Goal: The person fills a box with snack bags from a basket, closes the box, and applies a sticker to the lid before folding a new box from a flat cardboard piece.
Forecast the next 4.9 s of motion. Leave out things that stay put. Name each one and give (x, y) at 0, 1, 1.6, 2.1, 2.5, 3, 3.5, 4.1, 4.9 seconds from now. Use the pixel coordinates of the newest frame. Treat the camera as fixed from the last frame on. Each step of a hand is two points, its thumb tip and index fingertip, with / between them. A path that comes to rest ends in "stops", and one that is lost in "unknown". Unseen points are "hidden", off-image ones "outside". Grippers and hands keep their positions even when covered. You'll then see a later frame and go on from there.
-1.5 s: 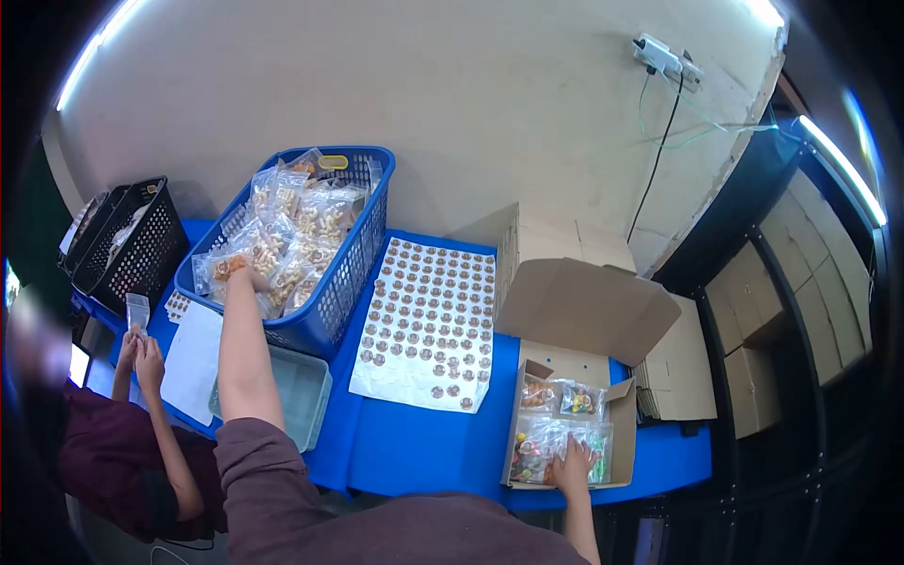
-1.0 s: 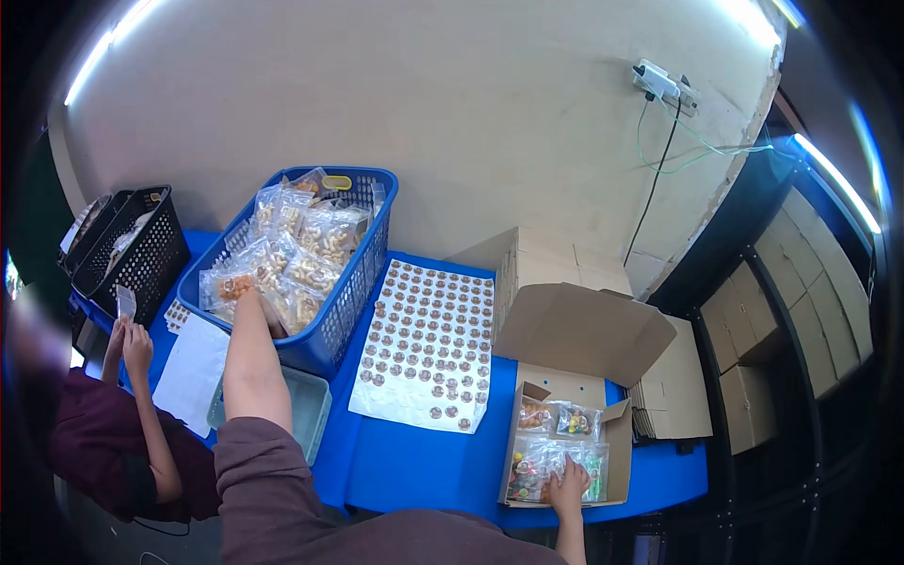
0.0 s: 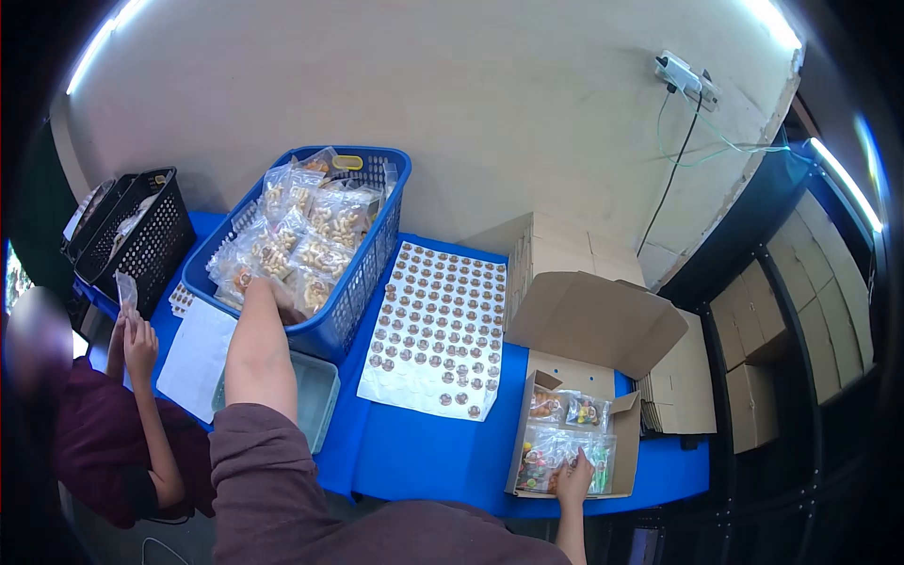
clear bag of orange ball snacks: (240, 278) (240, 277) hidden hidden hidden (255, 269) (260, 272) (273, 283) (274, 295)
left hand: (299, 323)/(297, 328) (288, 317)/(280, 320) (288, 298)/(290, 313) (283, 300)/(285, 316) (277, 301)/(275, 305) (277, 300)/(274, 300) (282, 308)/(275, 289) (283, 282)/(280, 264) (253, 221)/(252, 228)

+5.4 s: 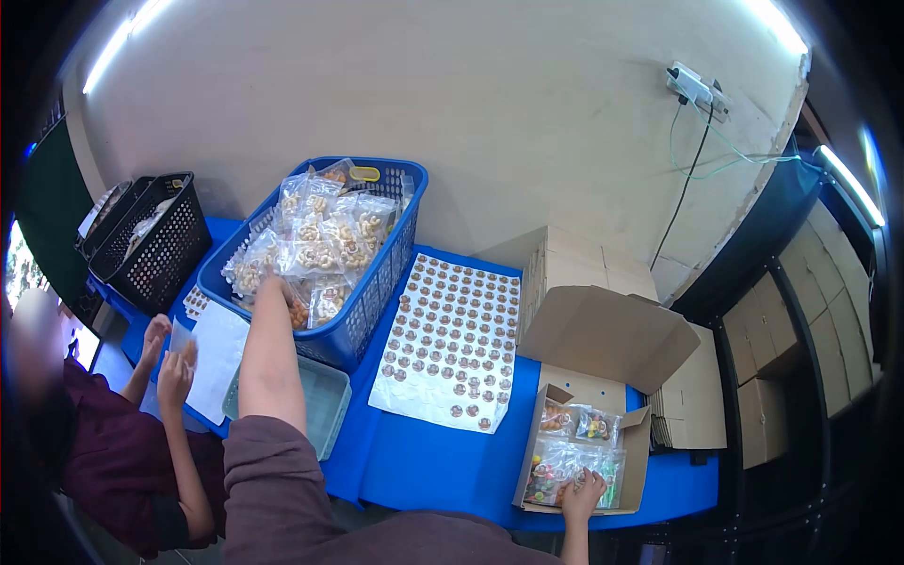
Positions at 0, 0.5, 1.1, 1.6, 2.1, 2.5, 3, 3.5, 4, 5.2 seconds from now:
clear bag of orange ball snacks: (295, 305) (291, 278) (498, 408) (583, 472) (600, 480) (597, 475) (597, 478) (594, 481) (588, 499) (618, 446)
left hand: (289, 302)/(275, 292) (283, 252)/(275, 243) (460, 383)/(457, 378) (583, 487)/(581, 463) (607, 487)/(604, 473) (599, 485)/(599, 469) (595, 496)/(592, 471) (595, 486)/(589, 470) (579, 466)/(586, 464) (599, 477)/(590, 439)
right hand: (573, 484)/(587, 472) (573, 483)/(586, 471) (573, 463)/(585, 443) (586, 483)/(574, 468) (610, 489)/(598, 475) (601, 485)/(591, 470) (599, 486)/(591, 476) (602, 476)/(604, 473) (617, 462)/(602, 460) (635, 451)/(620, 438)

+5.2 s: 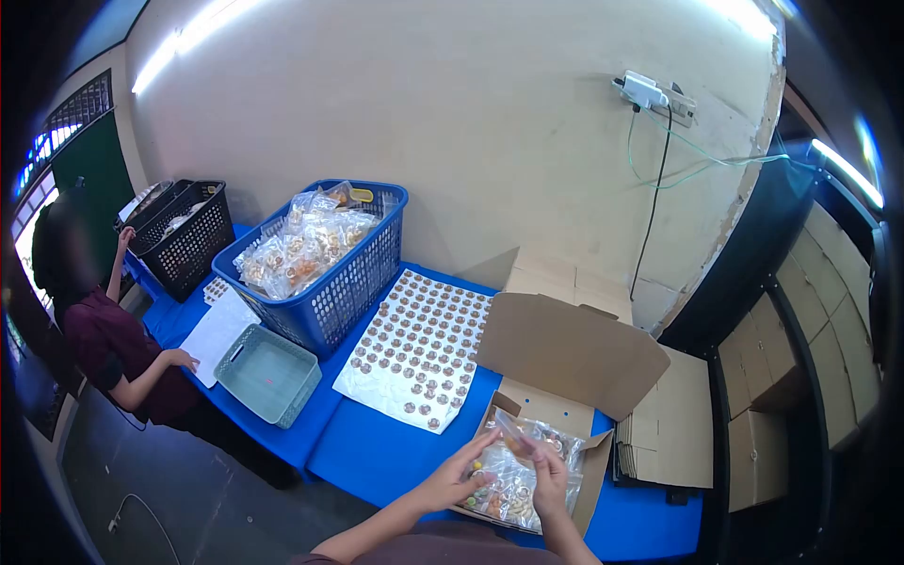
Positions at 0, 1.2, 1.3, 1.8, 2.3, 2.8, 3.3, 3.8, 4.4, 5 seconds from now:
clear bag of orange ball snacks: (517, 441) (520, 494) (519, 499) (536, 495) (579, 488) (552, 502) (542, 505) stops
clear bag of pale curved snacks: hidden hidden hidden hidden hidden hidden (311, 267) (320, 273) (411, 358) (437, 444)
left hand: (491, 468)/(490, 429) (525, 490)/(528, 479) (522, 489)/(526, 481) (533, 507)/(540, 478) (508, 474)/(513, 450) (494, 462)/(505, 451) (327, 285)/(333, 284) (328, 256)/(330, 255) (412, 402)/(415, 392) (432, 461)/(441, 423)
right hand: (539, 451)/(527, 436) (547, 475)/(549, 462) (534, 479)/(537, 467) (549, 479)/(549, 472) (589, 479)/(591, 480) (550, 490)/(573, 483) (575, 476)/(599, 461) (583, 490)/(603, 475) (446, 429)/(459, 410) (464, 457)/(468, 456)

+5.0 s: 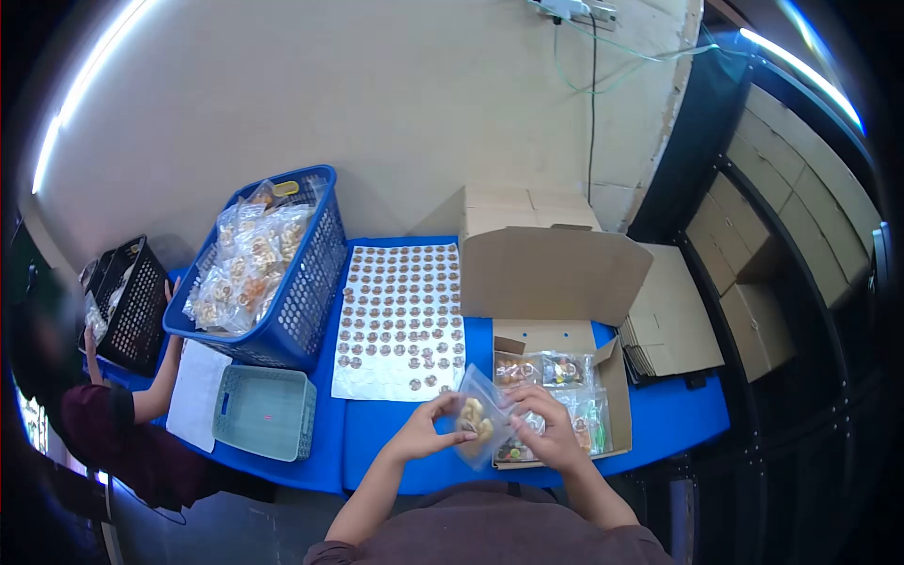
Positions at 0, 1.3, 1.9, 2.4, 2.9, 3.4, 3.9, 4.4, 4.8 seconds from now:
clear bag of pale curved snacks: (477, 420) (506, 410) (491, 419) (486, 403) (475, 414) (473, 406) (474, 440) (548, 360) (533, 370)
left hand: (475, 436)/(465, 393) (499, 417)/(496, 404) (483, 418)/(483, 402) (459, 408)/(453, 380) (464, 417)/(471, 410) (451, 419)/(449, 390) (457, 421)/(466, 416) (371, 392)/(384, 382) (261, 361)/(272, 349)
right hand: (510, 421)/(513, 418) (509, 409)/(506, 395) (513, 403)/(511, 408) (506, 400)/(495, 387) (475, 405)/(475, 397) (493, 397)/(478, 390) (473, 410)/(469, 408) (580, 366)/(581, 358) (555, 380)/(570, 368)

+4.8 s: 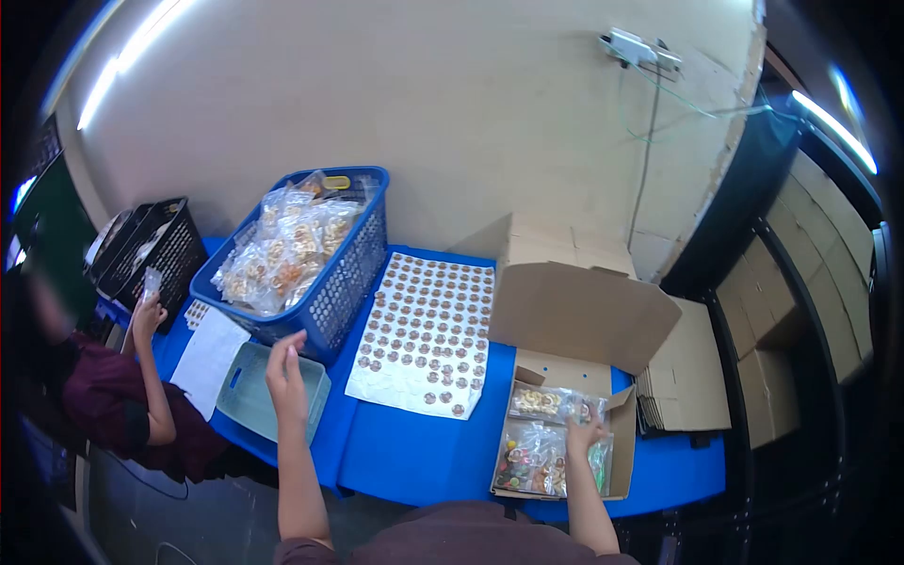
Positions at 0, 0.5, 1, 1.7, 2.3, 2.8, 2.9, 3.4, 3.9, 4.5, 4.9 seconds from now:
left hand: (289, 346)/(302, 337) (244, 308)/(250, 307) (242, 309)/(252, 312) (241, 273)/(242, 268) (247, 280)/(249, 271) (246, 272)/(249, 281) (247, 272)/(249, 281) (248, 296)/(258, 279) (253, 290)/(257, 283) (256, 293)/(255, 299) (252, 282)/(252, 291)
right hand: (567, 418)/(583, 408) (551, 406)/(576, 383) (442, 456)/(437, 439) (261, 307)/(253, 300) (296, 287)/(275, 280) (311, 243)/(300, 233) (310, 241)/(300, 233) (309, 235)/(303, 231) (288, 220)/(275, 201) (237, 297)/(233, 292) (267, 279)/(268, 278)

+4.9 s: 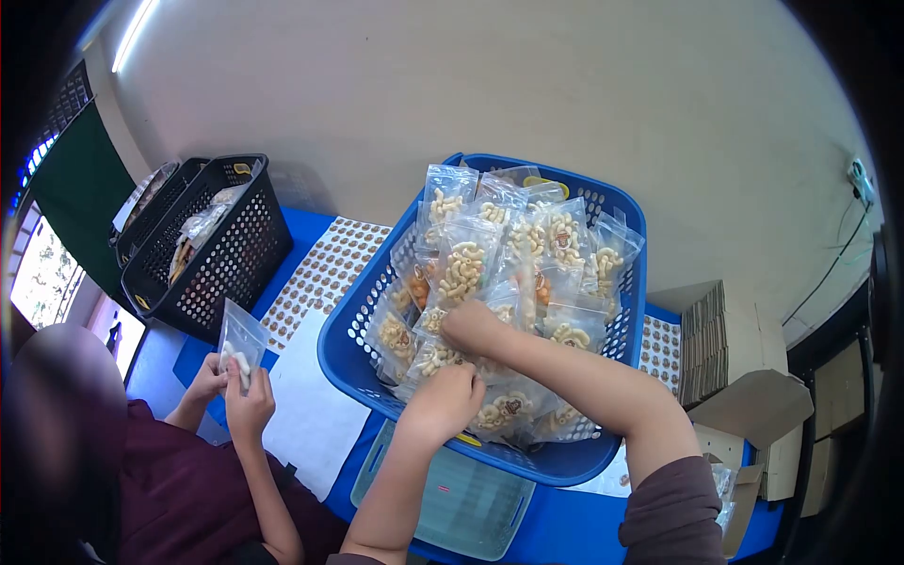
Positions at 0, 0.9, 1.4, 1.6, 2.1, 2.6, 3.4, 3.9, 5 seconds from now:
clear bag of multicolored candies: hidden hidden hidden hidden (416, 255) (483, 329) (690, 481) (701, 507) (721, 478)
left hand: (480, 380)/(469, 387) (474, 379)/(461, 391) (473, 378)/(460, 387) (474, 377)/(459, 388) (475, 374)/(461, 391) (476, 363)/(454, 366) (474, 361)/(468, 365) (519, 405)/(517, 379) (566, 412)/(517, 360)
right hand: (454, 336)/(452, 331) (436, 356)/(429, 352) (427, 330)/(417, 317) (422, 324)/(416, 314) (423, 300)/(425, 299) (520, 331)/(517, 326) (724, 474)/(713, 473) (697, 531)/(690, 532) (732, 496)/(719, 505)

